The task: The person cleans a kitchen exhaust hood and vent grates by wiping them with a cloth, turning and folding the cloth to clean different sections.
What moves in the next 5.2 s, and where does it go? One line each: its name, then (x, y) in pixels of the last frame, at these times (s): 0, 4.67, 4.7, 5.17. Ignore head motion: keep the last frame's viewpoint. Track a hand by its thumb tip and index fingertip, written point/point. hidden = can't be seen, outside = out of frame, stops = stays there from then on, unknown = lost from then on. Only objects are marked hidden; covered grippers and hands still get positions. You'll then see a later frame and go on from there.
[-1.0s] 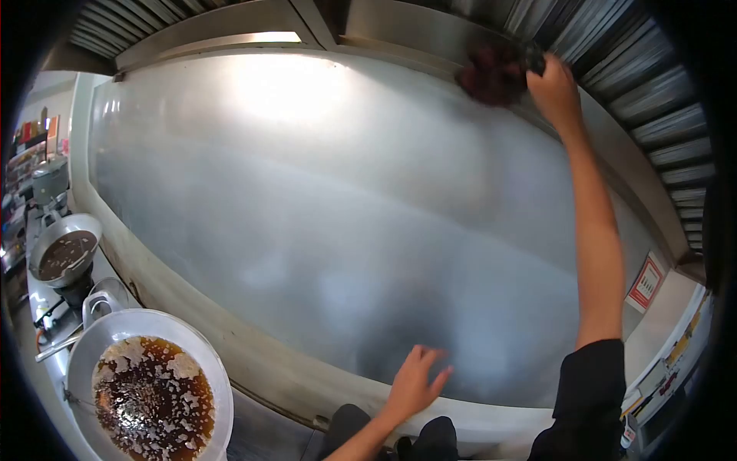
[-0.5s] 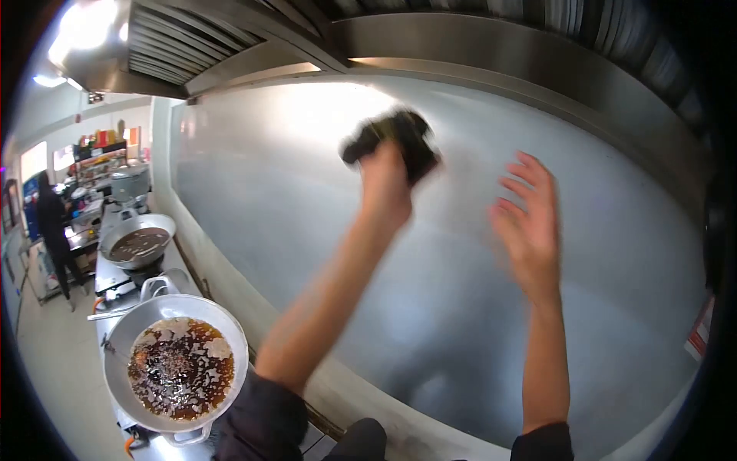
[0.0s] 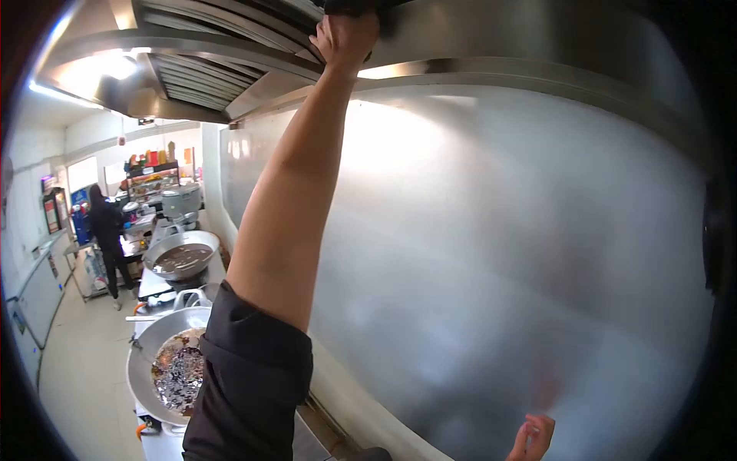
dark multicolored cleaning cloth: (349, 7) (358, 36) (361, 36) (300, 66)
left hand: (367, 6)/(359, 8) (340, 30)/(336, 24) (340, 30)/(336, 24) (290, 28)/(286, 29)
right hand: (523, 427)/(528, 418) outside outside outside

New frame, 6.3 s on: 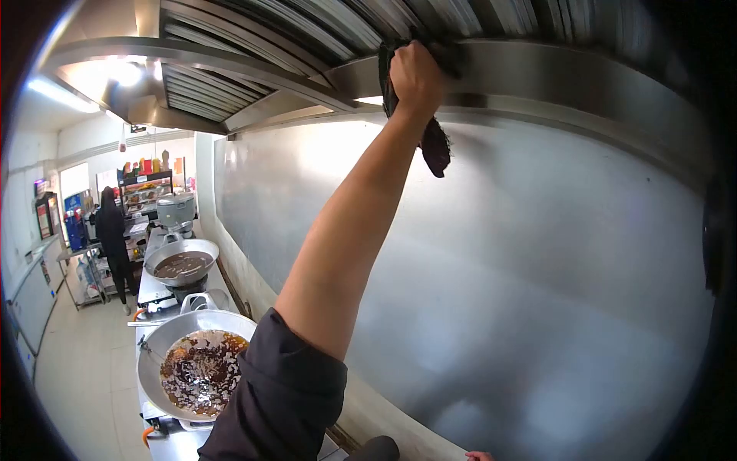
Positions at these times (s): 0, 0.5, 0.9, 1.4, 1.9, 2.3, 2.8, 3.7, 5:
dark multicolored cleaning cloth: (426, 104) (538, 87) (623, 185) hidden outside hidden hidden hidden hidden
left hand: (431, 56)/(428, 61) (567, 69)/(564, 69) (655, 116)/(662, 102) unknown
right hand: (469, 459)/(469, 454) outside outside outside unknown

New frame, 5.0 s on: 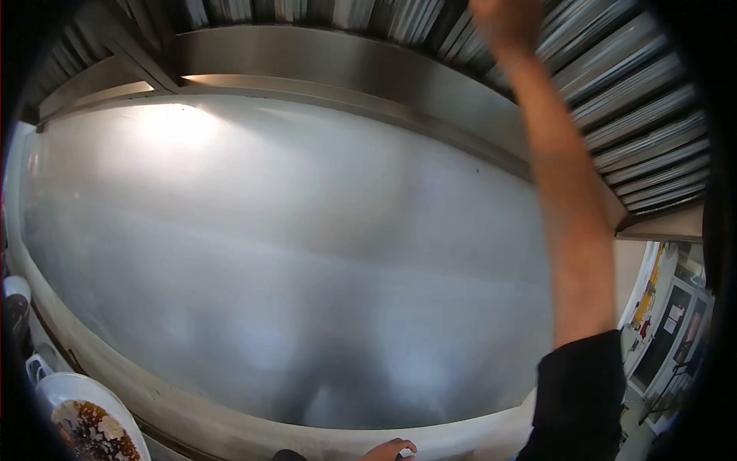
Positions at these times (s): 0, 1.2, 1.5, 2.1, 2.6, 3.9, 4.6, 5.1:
dark multicolored cleaning cloth: hidden (392, 59) (362, 174) (335, 313) (385, 194) (389, 4) (391, 10) outside
left hand: outside/(409, 456) outside/(384, 460) (368, 437)/(365, 429) (336, 340)/(306, 289) (377, 288)/(358, 240) (366, 358)/(347, 353) (356, 344)/(340, 341) (278, 102)/(263, 107)
right hand: outside (398, 59)/(401, 45) (378, 150)/(381, 152) (357, 307)/(359, 303) (403, 200)/(401, 171) (379, 28)/(372, 14) (398, 26)/(389, 8) (383, 21)/(379, 2)

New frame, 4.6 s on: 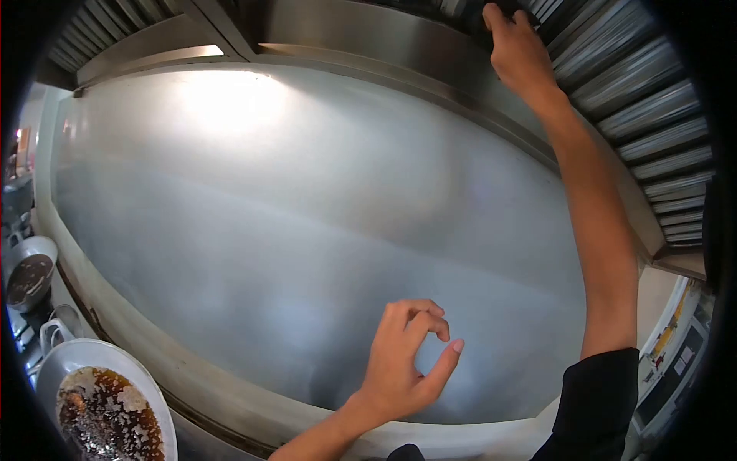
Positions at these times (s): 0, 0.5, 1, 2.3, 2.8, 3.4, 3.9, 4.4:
dark multicolored cleaning cloth: (501, 16) (499, 5) (504, 14) (482, 29) (473, 13) (505, 180) (427, 366) (430, 394)
left hand: (453, 341)/(441, 337) (404, 87)/(386, 88) outside outside outside (373, 87)/(339, 61) (401, 394)/(394, 377) (405, 398)/(421, 390)
right hand: (507, 34)/(498, 14) (492, 26)/(486, 4) (493, 41)/(483, 13) (494, 29)/(486, 8) (488, 10)/outside (532, 134)/(532, 115) (460, 331)/(454, 323) (455, 371)/(454, 364)

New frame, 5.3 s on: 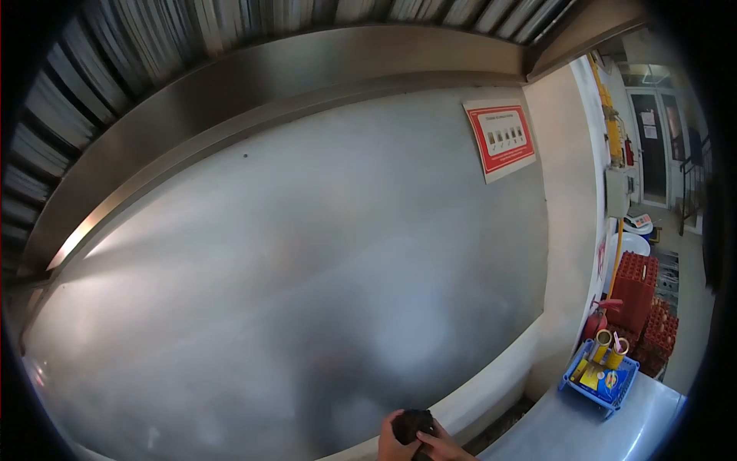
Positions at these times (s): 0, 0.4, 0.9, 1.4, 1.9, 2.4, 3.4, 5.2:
dark multicolored cleaning cloth: (413, 429) (449, 425) (461, 439) outside (509, 344) (514, 407) (488, 376) hidden
left hand: (425, 436)/(403, 412) (454, 433)/(437, 406) (447, 456)/(443, 434) (357, 453)/(358, 444) (379, 404)/(380, 399) (425, 447)/(425, 440) (475, 392)/(473, 389) unknown
right hand: (416, 433)/(414, 422) (458, 422)/(447, 417) (462, 443)/(457, 435) outside/(440, 451) (510, 346)/(512, 336) (518, 405)/(520, 398) (494, 376)/(485, 359) unknown

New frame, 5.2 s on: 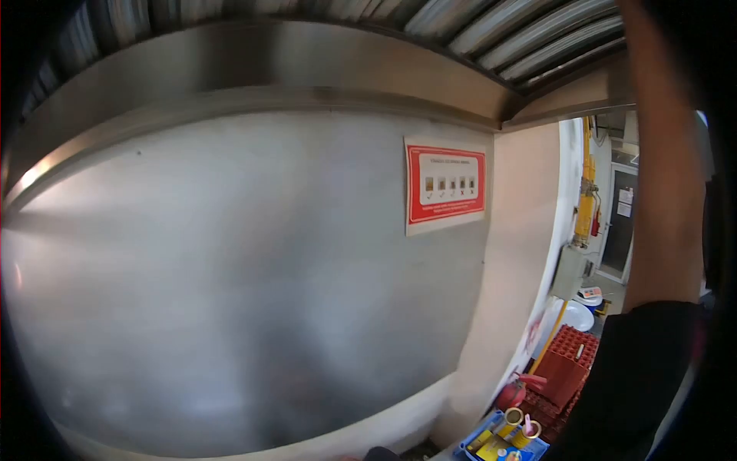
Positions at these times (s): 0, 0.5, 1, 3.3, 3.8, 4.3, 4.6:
dark multicolored cleaning cloth: hidden hidden hidden hidden hidden outside (238, 8)

